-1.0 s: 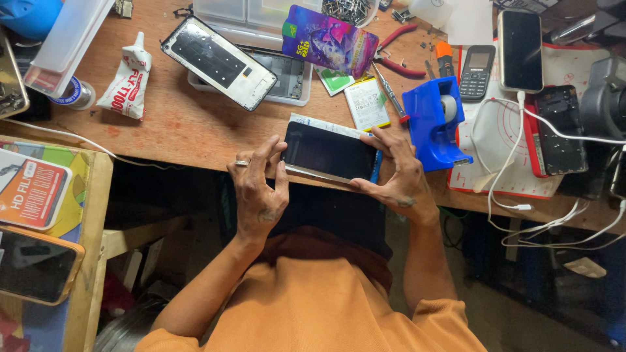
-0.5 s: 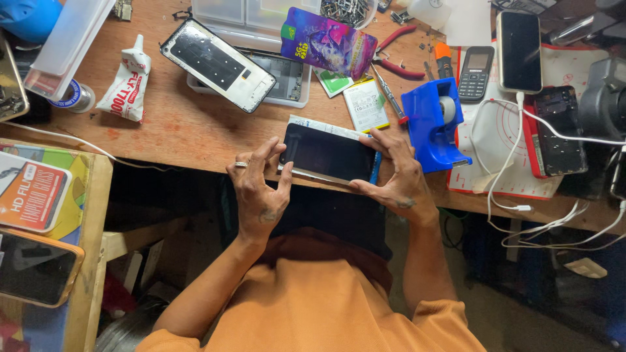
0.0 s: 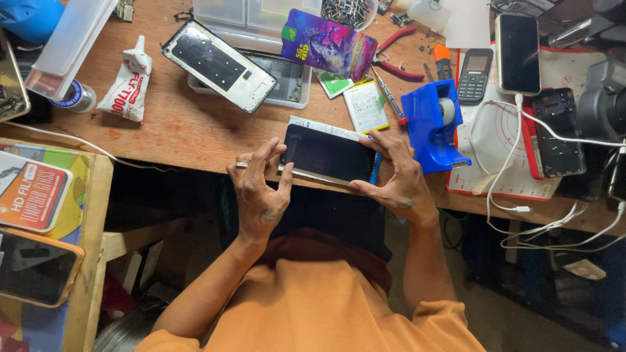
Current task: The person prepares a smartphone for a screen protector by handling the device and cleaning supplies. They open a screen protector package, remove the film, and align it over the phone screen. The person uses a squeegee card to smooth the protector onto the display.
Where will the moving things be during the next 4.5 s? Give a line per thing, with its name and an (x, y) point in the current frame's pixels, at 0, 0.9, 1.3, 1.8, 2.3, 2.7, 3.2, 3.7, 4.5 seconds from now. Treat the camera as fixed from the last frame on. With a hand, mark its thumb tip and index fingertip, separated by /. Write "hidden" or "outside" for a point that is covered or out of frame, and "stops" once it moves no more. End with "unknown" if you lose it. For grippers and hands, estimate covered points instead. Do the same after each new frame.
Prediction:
left hand: (292, 168)/(277, 140) (292, 168)/(278, 138) (292, 168)/(278, 138) (292, 167)/(278, 139) (293, 168)/(277, 138) (292, 168)/(278, 138) (293, 168)/(277, 138) (292, 167)/(277, 138) (276, 162)/(275, 137)
right hand: (350, 185)/(375, 129) (350, 184)/(375, 129) (350, 185)/(375, 128) (350, 186)/(374, 129) (351, 186)/(375, 130) (351, 186)/(375, 131) (351, 186)/(375, 132) (372, 170)/(390, 127) (396, 146)/(393, 129)

